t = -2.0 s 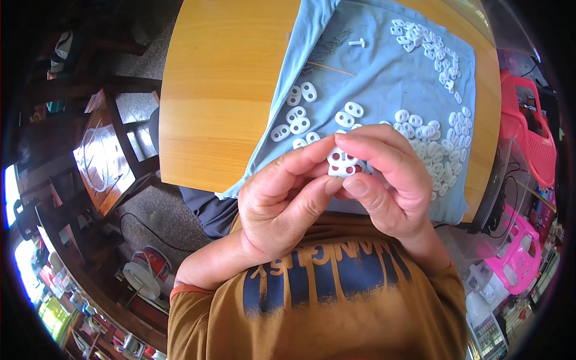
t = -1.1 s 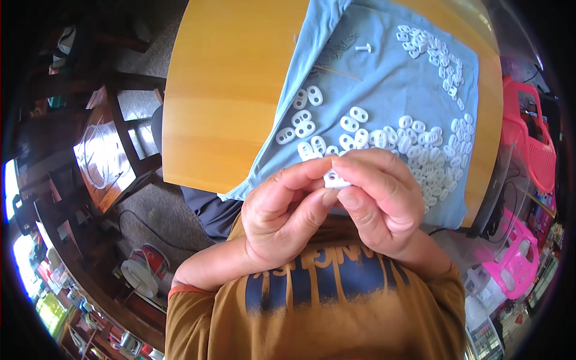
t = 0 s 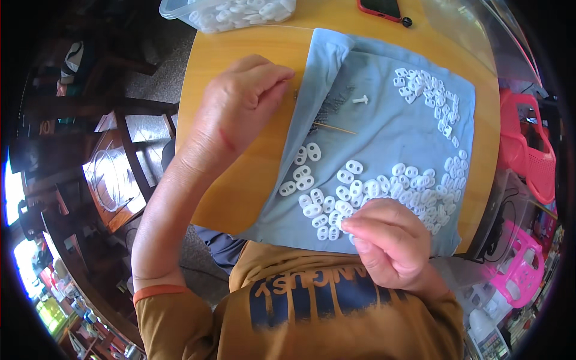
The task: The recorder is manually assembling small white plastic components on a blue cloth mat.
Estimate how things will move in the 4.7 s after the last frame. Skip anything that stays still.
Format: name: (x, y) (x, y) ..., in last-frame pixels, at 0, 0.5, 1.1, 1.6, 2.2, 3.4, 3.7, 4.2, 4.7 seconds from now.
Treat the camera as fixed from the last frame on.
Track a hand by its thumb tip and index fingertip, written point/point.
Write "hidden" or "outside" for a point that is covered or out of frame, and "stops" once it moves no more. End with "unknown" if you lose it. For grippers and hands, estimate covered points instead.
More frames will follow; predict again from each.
white cord lock plunger: (455, 141) (455, 141) (459, 140) (455, 168) (348, 232) (347, 225) (344, 225) (346, 225) (352, 218)
small metal spring: (296, 94) (299, 92) hidden hidden (341, 228) (343, 222) (341, 223) (344, 221) (346, 218)
left hand: (281, 87)/(285, 76) (283, 97)/(289, 87) (249, 121)/(251, 118) (313, 223)/(311, 216) (333, 229)/(336, 227) (334, 220)/(334, 219) (334, 222)/(334, 222) (336, 223)/(337, 221) (338, 224)/(339, 217)
right hand: (356, 235)/(350, 220) (423, 207)/(426, 190) (459, 146)/(462, 138) (451, 171)/(455, 152) (359, 238)/(351, 212) (360, 220)/(352, 209) (358, 219)/(351, 210) (358, 221)/(351, 211) (358, 221)/(356, 206)

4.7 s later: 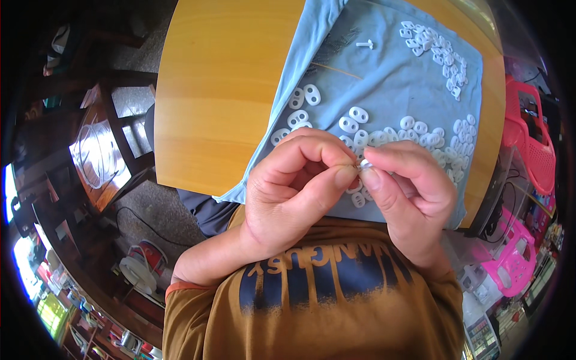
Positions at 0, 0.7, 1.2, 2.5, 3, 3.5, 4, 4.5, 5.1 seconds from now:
white cord lock plunger: (364, 166) (362, 166) (361, 170) (308, 172) (316, 175) (365, 179) (362, 170) (360, 164) (357, 159)
white oval cord lock shell: hidden hidden hidden hidden (427, 139) (419, 151) (384, 154) (375, 158) (370, 153)
small metal spring: (357, 166) (362, 161) hidden (310, 164) (320, 167) (377, 177) (373, 168) hidden hidden
left hand: (345, 176)/(346, 168) (354, 185)/(350, 167) (352, 180)/(345, 173) (302, 174)/(296, 169) (310, 179)/(306, 174) (354, 187)/(352, 172) (352, 176)/(348, 164) (356, 174)/(351, 162) (351, 170)/(346, 158)
right hand: (369, 175)/(369, 153) (380, 170)/(376, 154) (370, 175)/(364, 155) (447, 142)/(454, 129) (436, 146)/(444, 142) (438, 149)/(425, 133) (410, 151)/(395, 136) (392, 167)/(392, 149) (382, 163)/(380, 143)

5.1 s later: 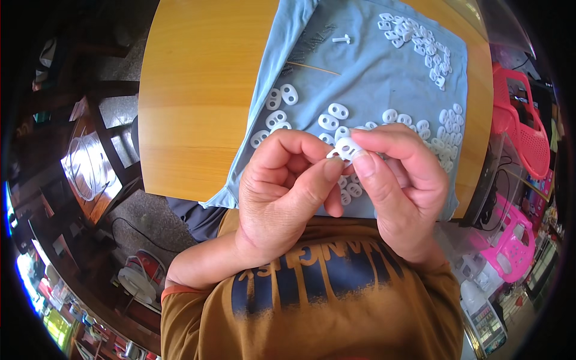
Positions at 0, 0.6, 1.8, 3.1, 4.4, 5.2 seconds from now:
white cord lock plunger: (337, 156) (338, 156) (351, 167) (345, 176) hidden hidden
white oval cord lock shell: (349, 149) (347, 146) (350, 152) (344, 165) hidden hidden
left hand: (331, 168)/(325, 156) (333, 169)/(329, 128) (337, 183)/(338, 125) (336, 189)/(337, 143) unknown
right hand: (362, 159)/(358, 138) (361, 158)/(355, 135) (358, 176)/(350, 130) (354, 181)/(342, 139) (380, 188)/(383, 168) (383, 168)/(382, 144)

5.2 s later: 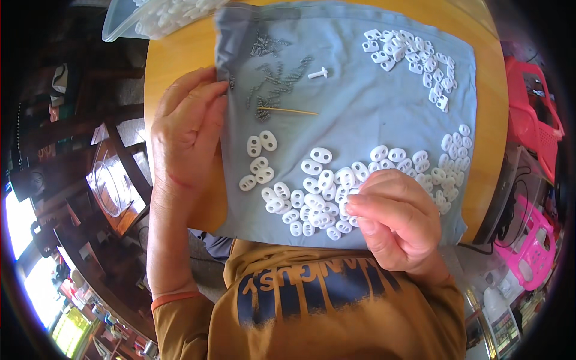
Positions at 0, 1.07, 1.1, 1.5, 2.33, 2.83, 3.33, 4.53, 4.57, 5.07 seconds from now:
blue cloth mat: (347, 117) (331, 116) stops
small metal spring: (232, 84) (232, 84) (232, 84) (232, 84) (193, 96) (188, 120) hidden (169, 114) (172, 114) (166, 109)
small metal spring: hidden hidden hidden hidden (194, 96) (209, 141) stops
small metal spring: hidden hidden hidden hidden (194, 96) (188, 120) hidden (168, 115) (171, 115) (180, 115)
small metal spring: hidden hidden hidden hidden (194, 96) (189, 119) hidden (169, 114) (172, 114) (167, 109)
left hand: (219, 103)/(224, 87) (213, 100)/(212, 87) (216, 101)/(216, 85) (220, 106)/(220, 88) (186, 106)/(184, 96) (164, 127)/(162, 108) (223, 155)/(190, 113) (160, 127)/(157, 115) (165, 125)/(161, 115) (182, 129)/(180, 123)
right hand: (361, 215)/(353, 198) (358, 202)/(346, 185) (358, 202)/(346, 185) (357, 203)/(347, 185) (356, 203)/(345, 185) (356, 197)/(346, 182) (360, 194)/(350, 179) (352, 197)/(345, 183) (352, 197)/(344, 183) (355, 193)/(345, 179)

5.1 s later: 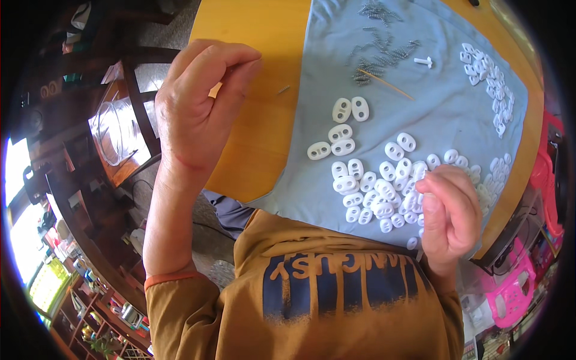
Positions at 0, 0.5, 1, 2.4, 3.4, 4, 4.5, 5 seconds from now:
small metal spring: (225, 38) (219, 31) (212, 25) (221, 25) hidden hidden hidden (417, 206)
small metal spring: (246, 47) (261, 51) (279, 74) stops
small metal spring: (227, 38) (222, 32) (217, 26) stops
left hand: (245, 65)/(246, 56) (234, 55)/(233, 19) (156, 72)/(156, 57) (211, 30)/(211, 20) (387, 222)/(400, 220) (362, 216)/(394, 206) outside unknown

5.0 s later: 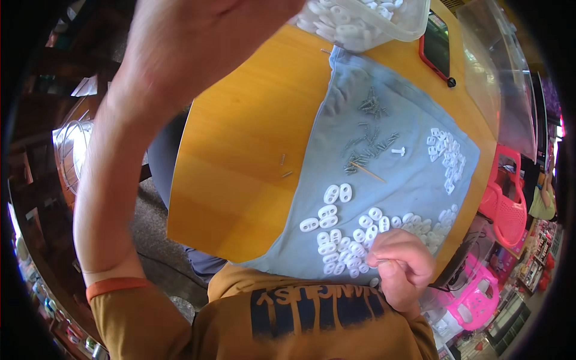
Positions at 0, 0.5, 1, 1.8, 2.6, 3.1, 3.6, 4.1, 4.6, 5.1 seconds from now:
clear plastic tub of white parts: (360, 16) outside stops
white cord lock plunger: hidden hidden hidden hidden (414, 260) (398, 264) (398, 261) (397, 258) (393, 258) (378, 256)
small metal spring: (383, 261) (360, 300) hidden hidden (434, 264) (409, 268) (406, 261) (404, 261) (403, 260) hidden
left hand: outside (278, 243)/(294, 239) (354, 243)/(376, 241) (425, 152)/(427, 144) (410, 266)/(417, 243) (392, 268)/(396, 257) (392, 266)/(394, 255) (389, 265)/(397, 254) (385, 264)/(392, 256) (370, 262)/(374, 251)
right hand: (376, 262)/(377, 251) (358, 298)/(360, 293) (364, 325)/(373, 328) (388, 312)/(394, 312) (434, 267)/(431, 263) (415, 271)/(407, 262) (411, 264)/(404, 257) (403, 261)/(401, 256) (404, 266)/(400, 257) (386, 264)/(383, 260)

